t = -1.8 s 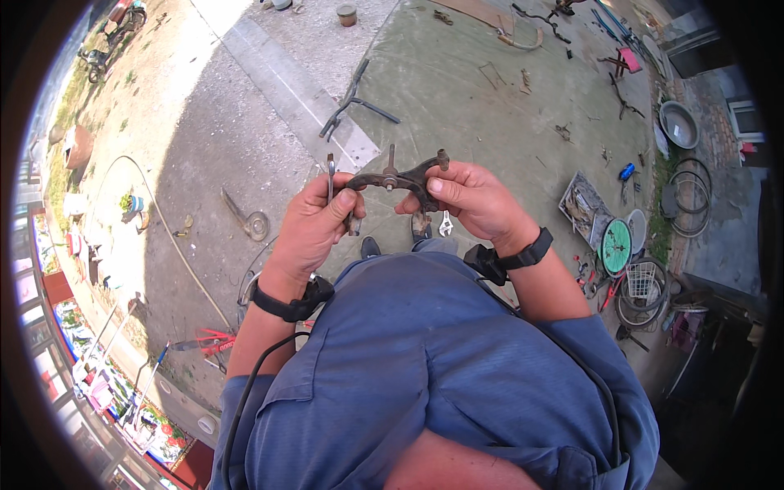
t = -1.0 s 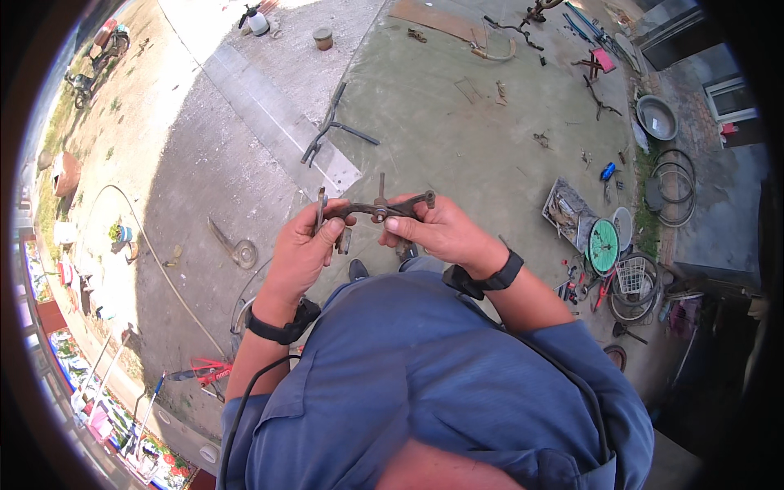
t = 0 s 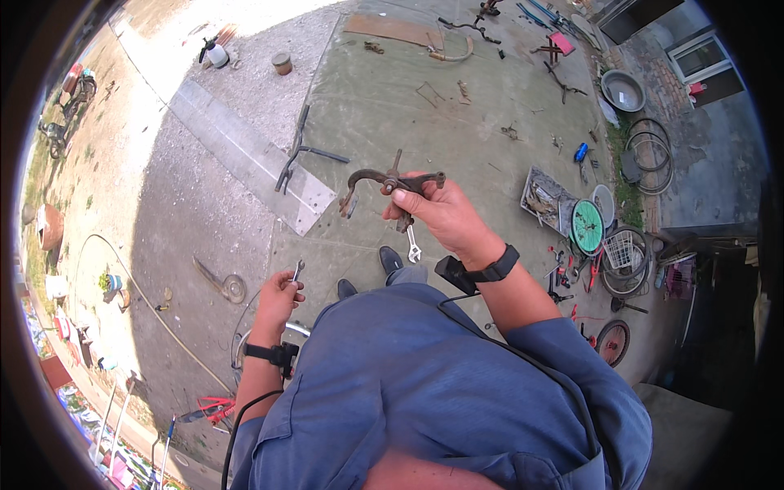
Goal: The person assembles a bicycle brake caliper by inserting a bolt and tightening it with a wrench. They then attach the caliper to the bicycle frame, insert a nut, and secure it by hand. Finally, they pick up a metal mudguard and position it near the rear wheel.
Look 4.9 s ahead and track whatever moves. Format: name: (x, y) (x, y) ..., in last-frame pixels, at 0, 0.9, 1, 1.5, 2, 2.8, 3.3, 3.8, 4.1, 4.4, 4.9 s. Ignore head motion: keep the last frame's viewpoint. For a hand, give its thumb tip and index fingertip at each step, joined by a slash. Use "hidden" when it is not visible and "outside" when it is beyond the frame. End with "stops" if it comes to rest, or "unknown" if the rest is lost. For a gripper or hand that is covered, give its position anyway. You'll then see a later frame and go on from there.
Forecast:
rusty brake caliper: (392, 181) (388, 180) (388, 181) (387, 182) (388, 184) (389, 184) (395, 189) (378, 205) (379, 211) (374, 219) (383, 211)
small silver wrench: (296, 273) (298, 277) (298, 277) (299, 276) (300, 276) (300, 275) (307, 287) (311, 313) (312, 328) hidden hidden
right hand: (397, 191)/(385, 191) (392, 191)/(381, 190) (391, 192)/(381, 191) (391, 194)/(382, 192) (393, 195)/(381, 192) (394, 195)/(383, 189) (397, 206)/(389, 195) (402, 197)/(376, 209) (387, 204)/(377, 215) (380, 220)/(371, 216) (388, 213)/(381, 213)

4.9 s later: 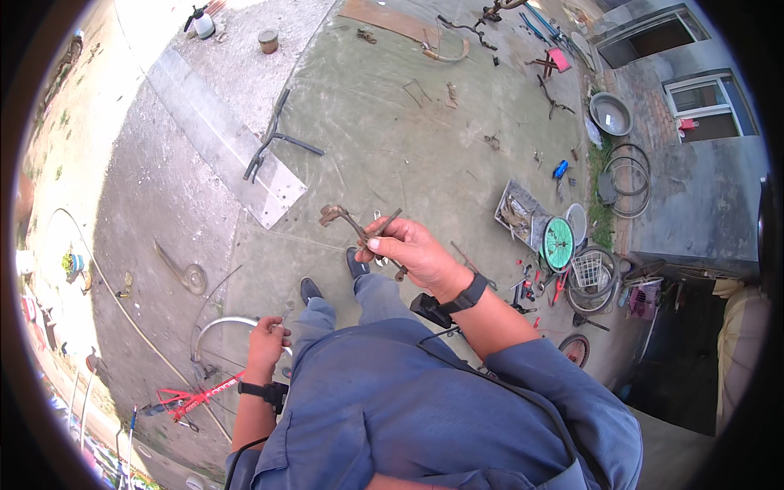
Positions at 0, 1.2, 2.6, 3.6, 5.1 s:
rusty brake caliper: (366, 236) (412, 263) (415, 250) (537, 202) (606, 93)
small silver wrench: hidden (267, 302) (254, 304) (324, 176) (493, 61)
left hand: (280, 328)/(280, 320) (262, 315)/(262, 306) (266, 305)/(261, 302) (356, 170)/(351, 171) (521, 52)/(516, 54)
right hand: (372, 240)/(363, 237) (419, 266)/(409, 261) (419, 251)/(409, 246) (539, 200)/(534, 200) (607, 94)/(604, 95)

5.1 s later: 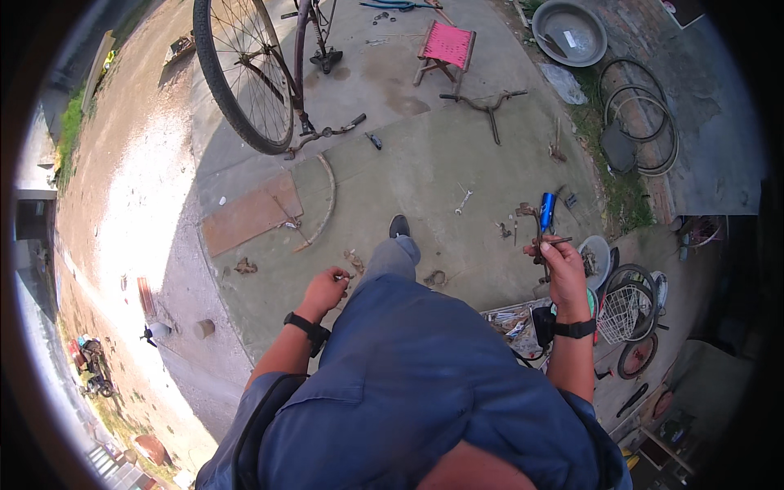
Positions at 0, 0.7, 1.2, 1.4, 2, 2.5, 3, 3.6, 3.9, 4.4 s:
rusty brake caliper: (540, 238) (460, 36) outside (358, 2) outside (323, 24) (348, 65) (353, 79) (351, 80) (350, 87)
small silver wrench: (342, 277) (350, 193) (374, 166) (368, 151) hidden hidden hidden (425, 134) stops
left hand: (347, 281)/(347, 278) (348, 172)/(352, 179) (365, 146)/(369, 149) (362, 133)/(365, 137) (394, 89)/(396, 94) (420, 97)/(422, 100) (451, 111)/(449, 114) (457, 86)/(460, 90) (424, 54)/(422, 60) (430, 62)/(432, 63)
right hand: (542, 246)/(537, 241) (461, 28)/(458, 36) outside/(379, 4) outside/(358, 4) outside/(322, 0) (317, 20)/(327, 25) (342, 63)/(349, 63) (349, 77)/(356, 77) (348, 77)/(354, 78) (346, 85)/(353, 85)

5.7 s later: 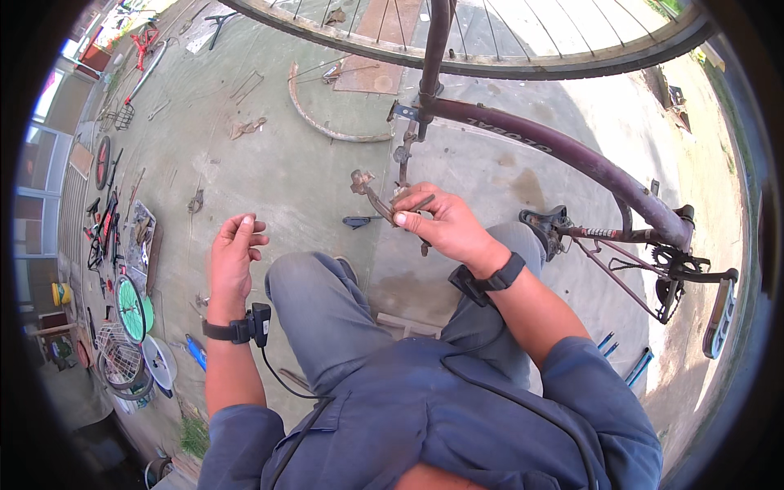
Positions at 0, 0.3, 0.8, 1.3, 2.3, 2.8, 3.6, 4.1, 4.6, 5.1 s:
rusty brake caliper: (391, 212) (382, 263) (380, 302) (363, 209) (384, 111) (387, 95) (388, 100) (379, 108) (379, 138) (342, 172)
left hand: (247, 219)/(253, 218) (364, 275)/(392, 252) (385, 297)/(406, 268) (365, 260)/(358, 186) (387, 129)/(385, 112) (400, 106)/(389, 92) (397, 114)/(384, 99) (385, 126)/(371, 106) (385, 165)/(373, 130) (329, 194)/(330, 164)
right hand: (397, 220)/(395, 213) (407, 274)/(401, 257) (405, 316)/(397, 304) (394, 208)/(390, 197) (422, 116)/(421, 111) (437, 97)/(440, 91) (438, 96)/(439, 91) (437, 102)/(444, 96) (400, 144)/(395, 136) (354, 163)/(351, 162)

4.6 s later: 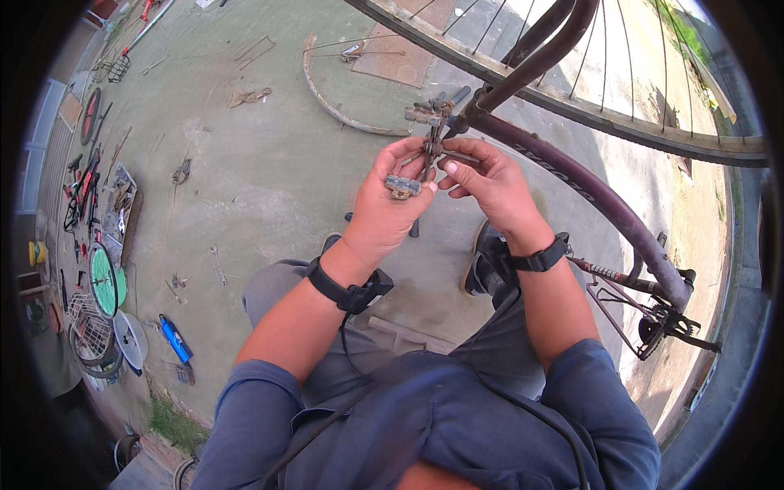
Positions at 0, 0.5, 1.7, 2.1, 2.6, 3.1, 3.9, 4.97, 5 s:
rusty brake caliper: (429, 151) (379, 183) (72, 186) (59, 121) (84, 45) outside outside stops
left hand: (432, 185)/(423, 141) (368, 213)/(365, 170) (73, 181)/(79, 178) (61, 116)/(65, 116) (86, 42)/(88, 44) outside outside stops
right hand: (452, 164)/(443, 150) (394, 174)/(387, 170) (97, 90)/(115, 88) (126, 6)/(136, 6) outside outside (206, 8)/(210, 7) (196, 19)/(198, 19) (195, 19)/(198, 19)

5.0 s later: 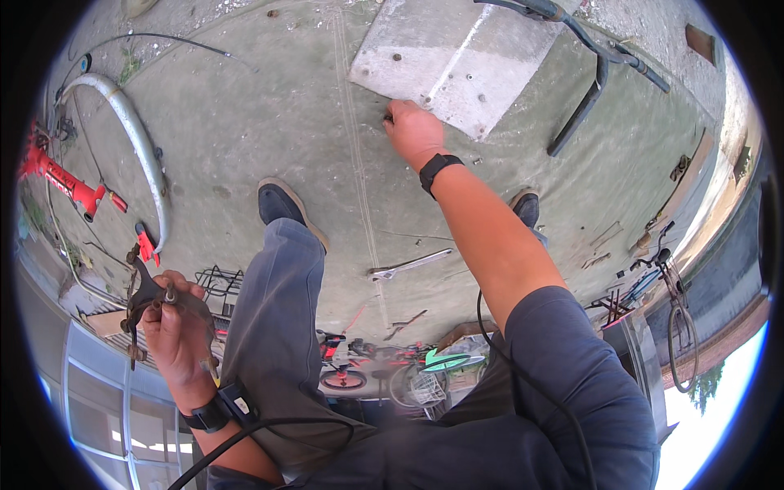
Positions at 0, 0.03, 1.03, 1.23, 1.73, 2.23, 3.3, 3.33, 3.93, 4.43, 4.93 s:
rusty brake caliper: (163, 295) (163, 295) (168, 303) (168, 303) (170, 304) (193, 298) (358, 442) (360, 456) hidden hidden hidden
dark round spacer washer: (387, 118) (386, 117) hidden hidden hidden hidden hidden hidden (666, 456) (661, 480) outside
small silver nut: (447, 97) (447, 97) (447, 97) (447, 97) (478, 83) hidden hidden hidden hidden hidden hidden
left hand: (168, 312)/(168, 278) (169, 313)/(168, 278) (179, 316)/(176, 285) (179, 317)/(176, 284) (183, 319)/(178, 286) (200, 312)/(200, 279) (383, 451)/(378, 424) (388, 465)/(383, 439) unknown
right hand: (389, 121)/(394, 115) (387, 120)/(393, 115) (431, 97)/(436, 95) (467, 76)/(471, 72) (463, 77)/(471, 75) (449, 124)/(446, 122) (500, 391)/(482, 382) (503, 405)/(484, 396) (664, 438)/(677, 429) (656, 471)/(676, 456) outside/(655, 487)

